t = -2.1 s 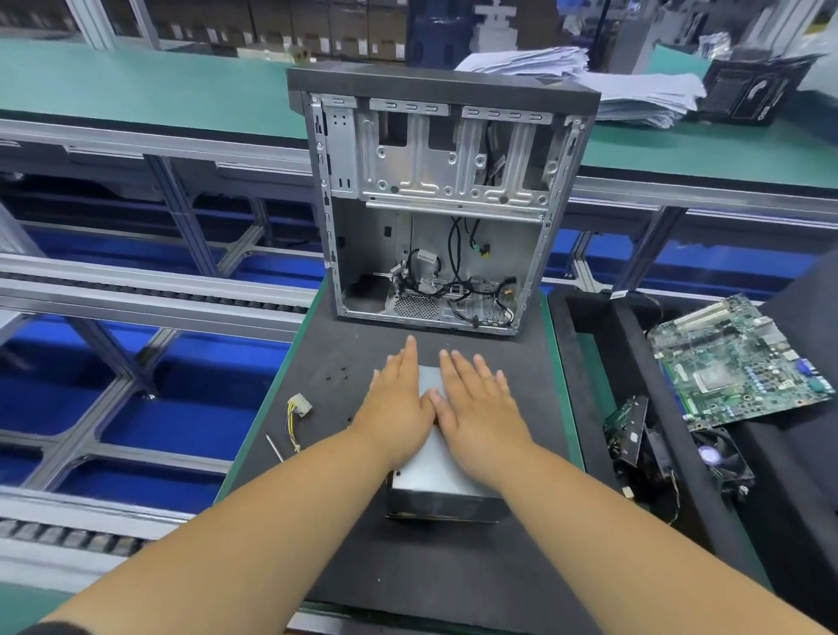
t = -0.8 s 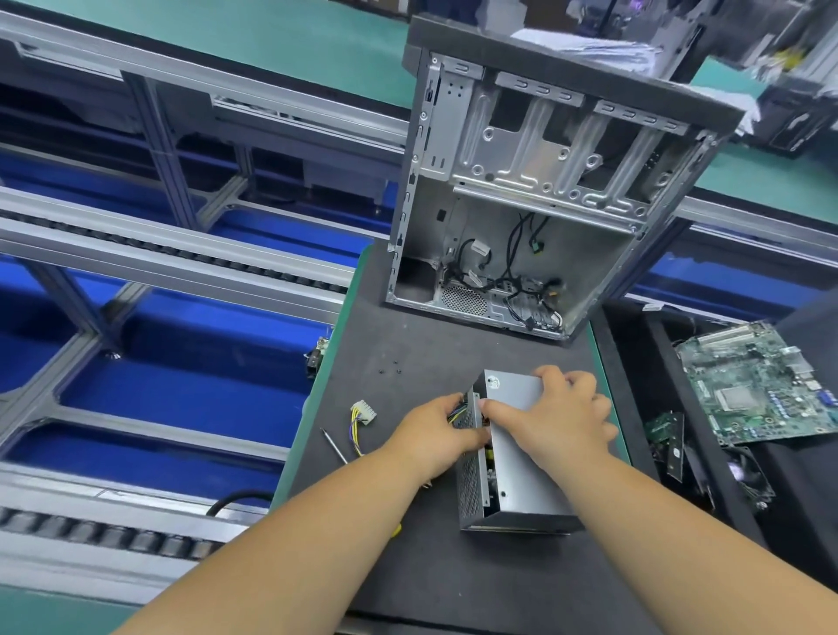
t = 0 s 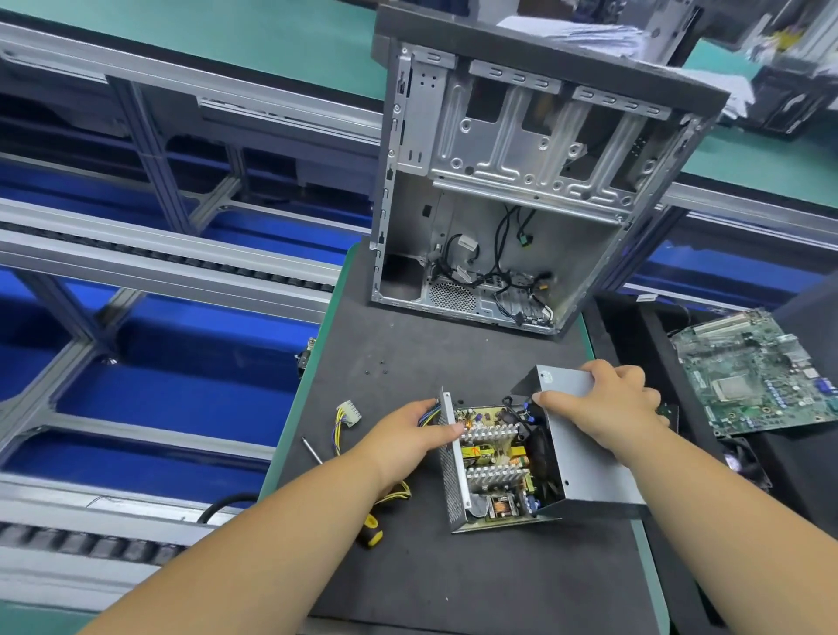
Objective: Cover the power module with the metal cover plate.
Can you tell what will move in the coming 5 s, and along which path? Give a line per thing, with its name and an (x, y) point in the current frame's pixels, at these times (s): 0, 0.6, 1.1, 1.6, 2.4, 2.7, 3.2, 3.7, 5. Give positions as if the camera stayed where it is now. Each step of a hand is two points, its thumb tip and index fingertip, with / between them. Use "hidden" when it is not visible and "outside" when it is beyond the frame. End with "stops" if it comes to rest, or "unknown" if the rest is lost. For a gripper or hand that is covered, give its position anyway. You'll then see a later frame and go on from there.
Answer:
grey metal cover plate: (584, 441) (606, 407) (552, 421) (534, 426) (519, 449) (518, 448) (521, 446) (521, 453) (522, 454)
power supply module with circuit board and wires: (499, 465) (514, 464) (508, 465) (506, 466) (504, 467) (504, 467) (504, 463) (503, 468) (516, 472)
left hand: (462, 422)/(446, 399) (478, 424)/(455, 400) (450, 427)/(452, 392) (442, 428)/(456, 396) (453, 415)/(445, 381) (459, 420)/(430, 381) (465, 429)/(429, 387) (468, 436)/(449, 402) (472, 423)/(460, 389)
right hand: (534, 395)/(575, 376) (551, 352)/(583, 328) (492, 364)/(531, 339) (471, 377)/(517, 349) (464, 400)/(511, 376) (463, 397)/(507, 373) (458, 383)/(503, 363) (461, 377)/(488, 394) (527, 366)/(538, 398)

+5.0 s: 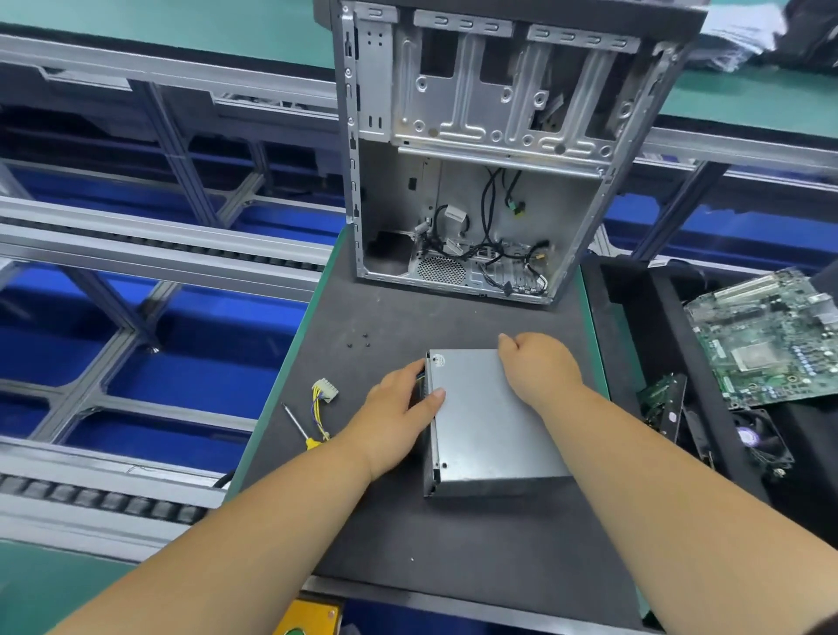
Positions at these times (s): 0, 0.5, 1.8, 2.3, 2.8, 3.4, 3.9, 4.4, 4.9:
grey metal cover plate: (495, 420) (492, 417) (482, 419) (492, 422) (499, 424) (517, 445) (518, 454) (508, 452) (507, 448)
power supply module with circuit board and wires: (487, 439) (489, 438) (482, 442) (492, 443) (499, 439) (516, 456) (516, 461) (506, 459) (506, 456)
left hand: (438, 388)/(432, 356) (467, 397)/(432, 364) (547, 447)/(442, 353) (546, 446)/(444, 354) (534, 473)/(471, 356) (553, 441)/(534, 341) (554, 472)/(538, 346) (553, 465)/(539, 345) (550, 456)/(533, 343)
right hand: (506, 333)/(517, 366) (540, 355)/(528, 379) (524, 352)/(518, 374) (540, 361)/(520, 383) (519, 366)/(530, 353) (550, 461)/(565, 380) (562, 420)/(577, 394) (535, 393)/(540, 367) (541, 388)/(541, 369)

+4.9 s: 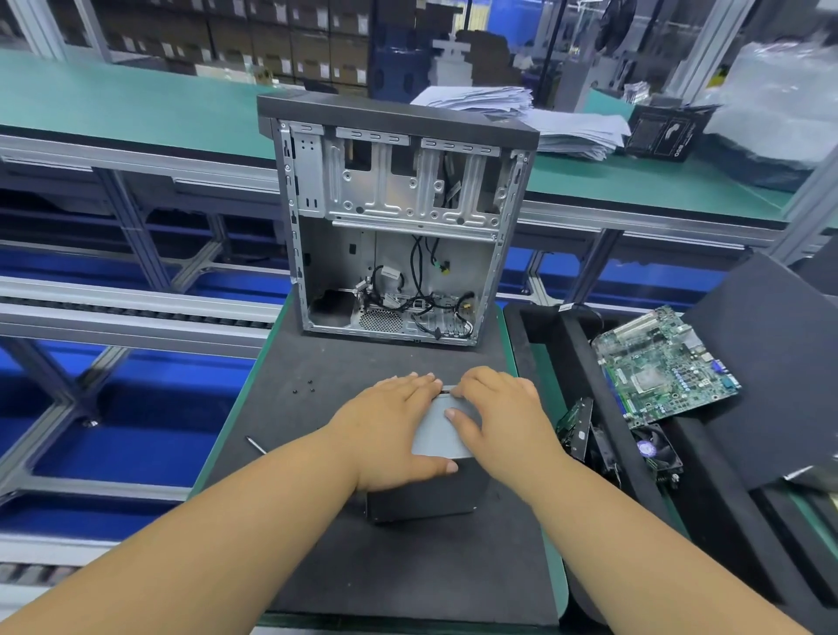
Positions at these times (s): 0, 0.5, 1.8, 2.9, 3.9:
grey metal cover plate: (424, 462) (423, 462) (426, 452) (445, 414) (438, 422)
power supply module with circuit board and wires: (423, 469) (422, 469) (423, 460) (424, 422) (418, 434)
left hand: (456, 463)/(442, 371) (456, 452)/(441, 369) (454, 441)/(440, 362) (385, 387)/(393, 367) (375, 421)/(384, 374)
right hand: (449, 407)/(451, 393) (469, 398)/(459, 396) (488, 405)/(463, 410) (466, 394)/(459, 413) (450, 474)/(400, 369)

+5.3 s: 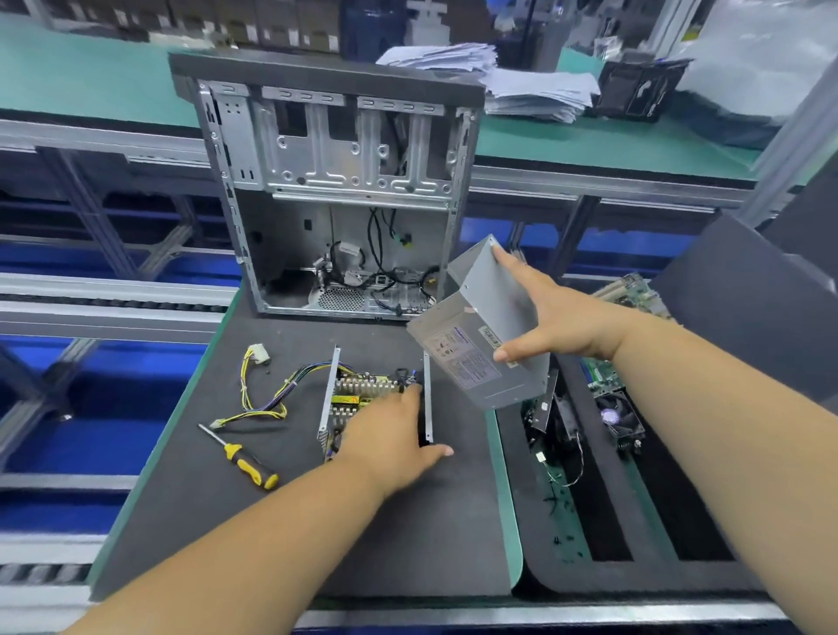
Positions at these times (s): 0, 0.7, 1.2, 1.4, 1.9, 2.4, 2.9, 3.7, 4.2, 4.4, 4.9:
grey metal cover plate: (484, 325) (460, 334) (382, 360) (382, 368) (384, 365) (398, 367) (384, 368) (384, 382) (385, 390) (391, 402) (391, 399)
left hand: (446, 444)/(415, 388) (372, 391)/(377, 356) (319, 368)/(323, 343) (330, 363)/(336, 344) (355, 371)/(350, 341) (355, 370)/(351, 341) (353, 371)/(351, 339) (334, 352)/(348, 338) (350, 354)/(349, 341) (354, 373)/(353, 354) (357, 374)/(353, 351)
right hand: (491, 362)/(493, 243) (468, 374)/(453, 252) (390, 409)/(349, 294) (389, 416)/(347, 304) (394, 419)/(347, 307) (406, 423)/(358, 312) (392, 418)/(345, 308) (389, 434)/(350, 325) (391, 439)/(353, 332) (389, 449)/(353, 347) (386, 449)/(352, 345)

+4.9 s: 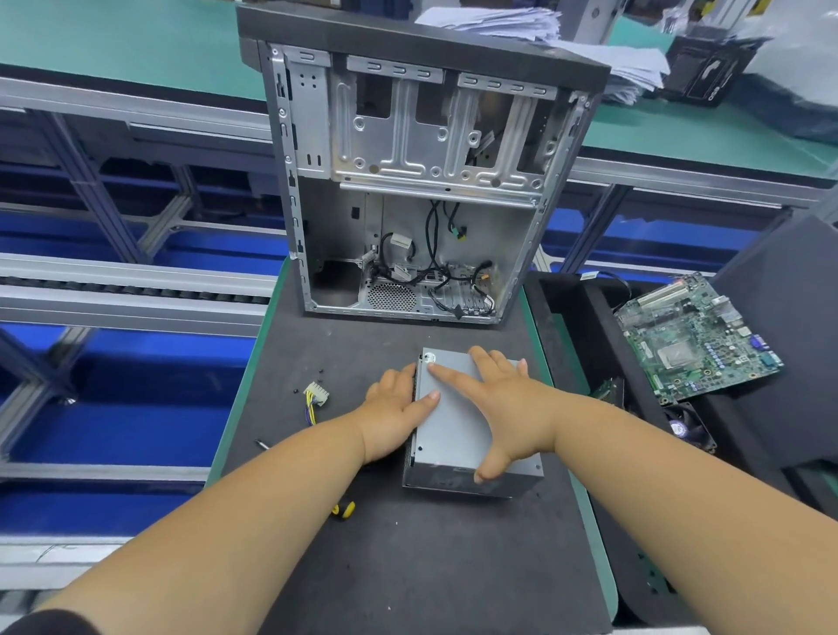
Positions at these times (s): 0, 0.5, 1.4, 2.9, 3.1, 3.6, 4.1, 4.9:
grey metal cover plate: (475, 420) (471, 420) (494, 381) (489, 401) (491, 398) (489, 400) (488, 402) (482, 402)
left hand: (436, 391)/(422, 361) (446, 385)/(418, 356) (402, 348)/(416, 362) (423, 391)/(422, 350) (424, 390)/(423, 351) (422, 392)/(423, 355) (427, 391)/(431, 355) (444, 382)/(454, 384)
right hand: (478, 478)/(433, 360) (471, 478)/(427, 361) (502, 438)/(447, 311) (501, 462)/(434, 335) (502, 462)/(436, 331) (498, 457)/(433, 334) (495, 456)/(436, 336) (535, 335)/(550, 325)

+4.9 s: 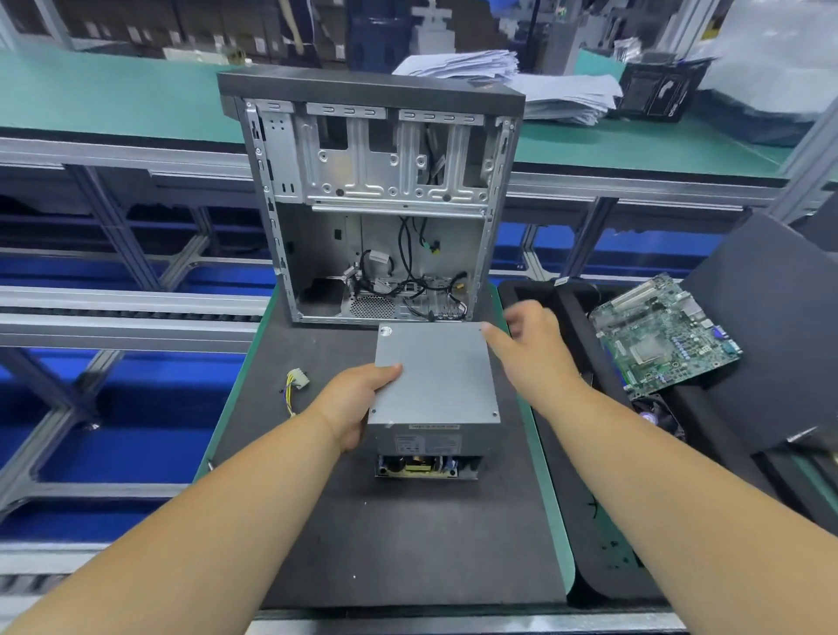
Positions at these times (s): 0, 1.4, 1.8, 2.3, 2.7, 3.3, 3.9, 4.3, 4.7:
right hand: (475, 324)/(494, 317) (466, 336)/(453, 348) (469, 337)/(458, 335) (465, 334)/(459, 340) (464, 333)/(475, 336) (471, 361)/(466, 394) (473, 360)/(465, 395) (474, 365)/(468, 399) (472, 369)/(477, 404)

